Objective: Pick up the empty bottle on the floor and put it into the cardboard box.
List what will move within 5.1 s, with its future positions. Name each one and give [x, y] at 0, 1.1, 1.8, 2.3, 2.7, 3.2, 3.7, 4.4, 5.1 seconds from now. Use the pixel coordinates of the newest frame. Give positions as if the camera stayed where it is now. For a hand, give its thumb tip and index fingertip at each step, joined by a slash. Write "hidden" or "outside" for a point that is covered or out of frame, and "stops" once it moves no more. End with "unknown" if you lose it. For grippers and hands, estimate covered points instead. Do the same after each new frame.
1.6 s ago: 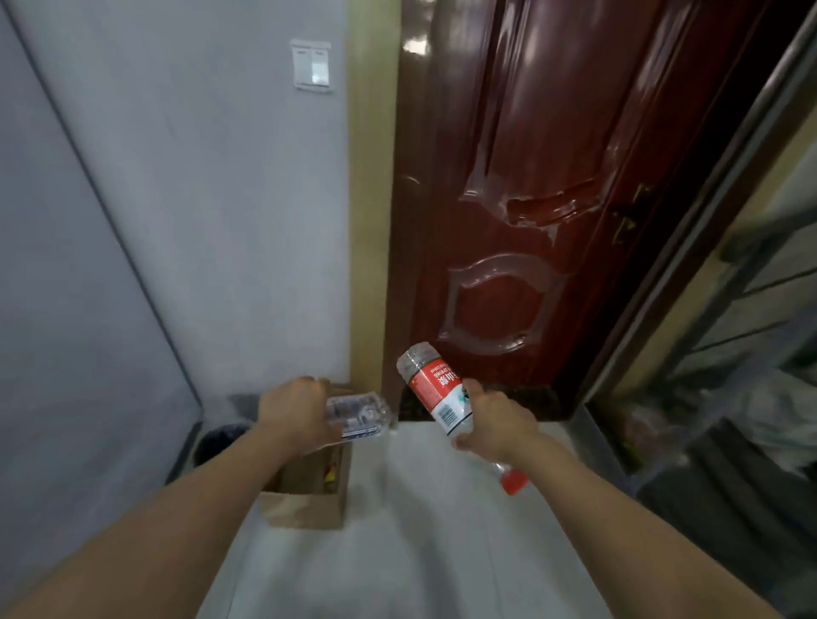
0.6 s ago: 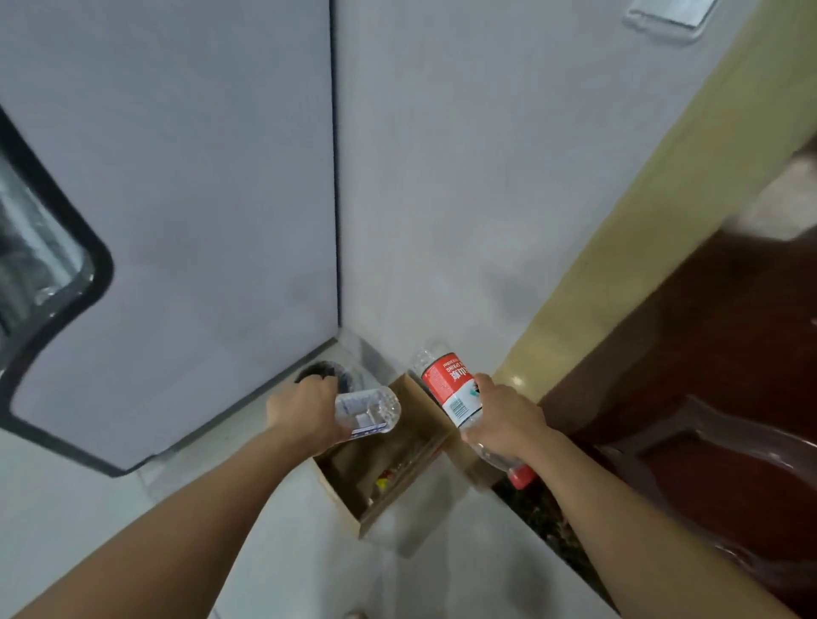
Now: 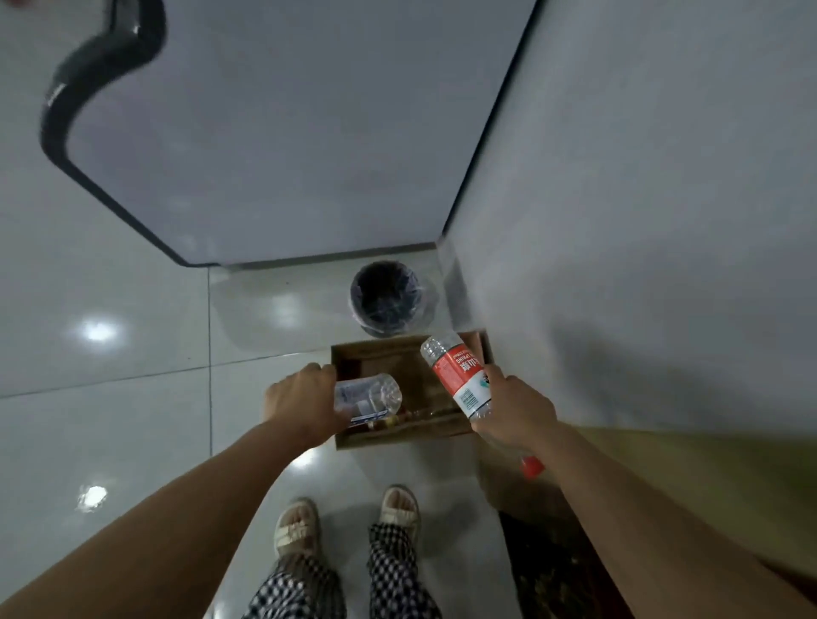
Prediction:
red-label water bottle: [475, 398] [423, 383] [420, 382] [420, 382] hidden hidden hidden hidden hidden
small clear bottle with pale label: [355, 400] [391, 399] [384, 402] [384, 402] hidden hidden hidden hidden hidden
left hand: [357, 406]/[335, 379] [387, 404]/[383, 385] [338, 360]/[343, 339] [140, 359]/[147, 308] outside unknown
right hand: [465, 422]/[483, 368] [428, 398]/[427, 371] [415, 374]/[405, 336] [347, 340]/[312, 267] [127, 353]/[82, 248] outside unknown

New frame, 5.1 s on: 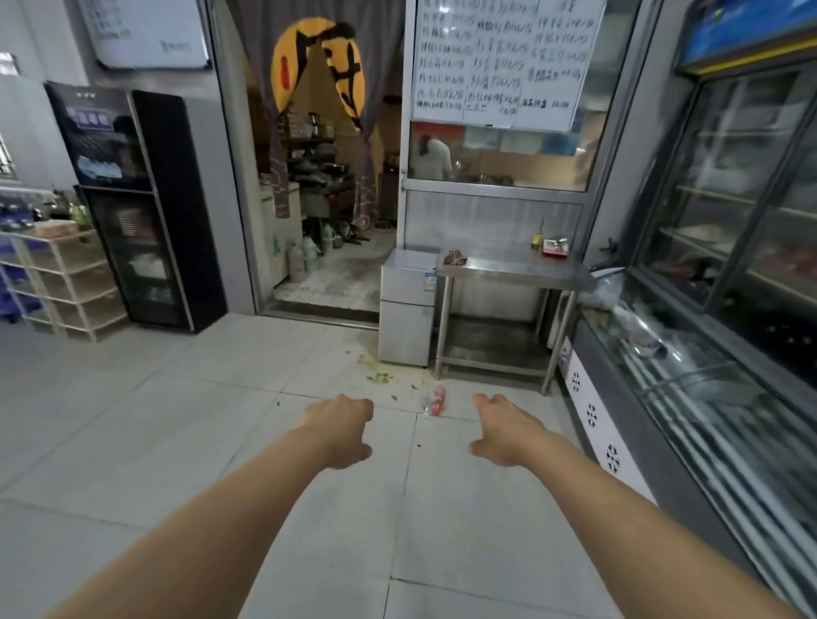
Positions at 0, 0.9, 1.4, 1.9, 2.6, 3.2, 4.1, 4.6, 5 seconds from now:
small clear bottle with blue barcode label: [426, 406] [426, 406] [426, 406] [426, 406] [426, 406] [427, 405] [435, 350] [464, 311] [485, 305]
pink plastic bottle: [438, 401] [438, 401] [438, 401] [438, 401] [438, 401] [439, 400] [458, 352] [494, 313] [510, 308]
left hand: [373, 440]/[370, 407] [395, 294]/[396, 288] [412, 294]/[415, 289] [432, 319]/[429, 316] [429, 396]/[422, 391] [432, 405]/[423, 401] [435, 354]/[432, 346] [459, 313]/[465, 307] [475, 306]/[489, 300]
right hand: [469, 441]/[474, 388] [435, 302]/[444, 288] [448, 298]/[456, 291] [453, 321]/[458, 320] [439, 395]/[445, 392] [434, 398]/[443, 399] [454, 351]/[464, 351] [489, 311]/[503, 312] [501, 304]/[522, 305]

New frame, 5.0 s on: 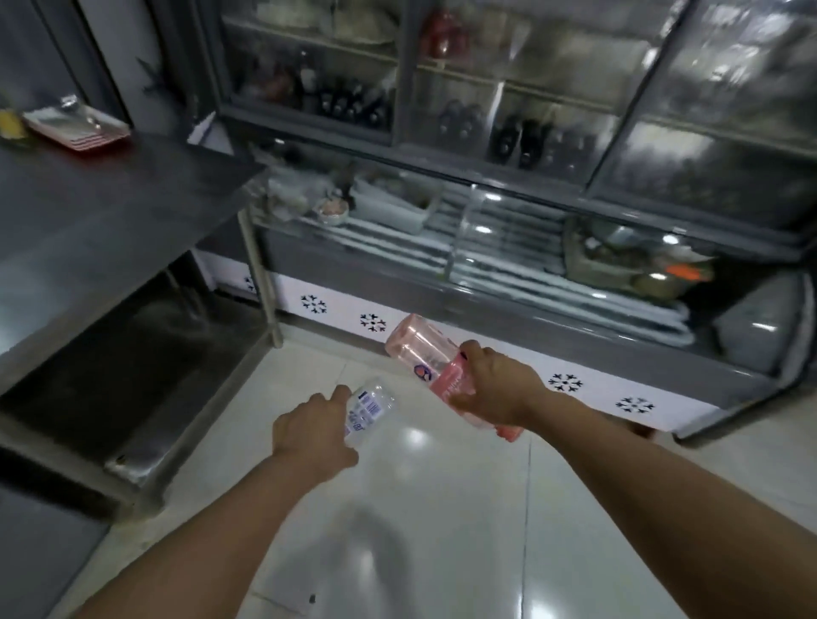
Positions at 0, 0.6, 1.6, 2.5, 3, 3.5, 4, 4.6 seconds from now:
small clear bottle with blue barcode label: [360, 413] outside outside outside outside outside outside outside
pink plastic bottle: [449, 375] outside outside outside outside outside outside outside
left hand: [355, 444]/[345, 393] outside outside outside outside outside outside outside
right hand: [443, 390]/[461, 346] outside outside outside outside outside outside outside

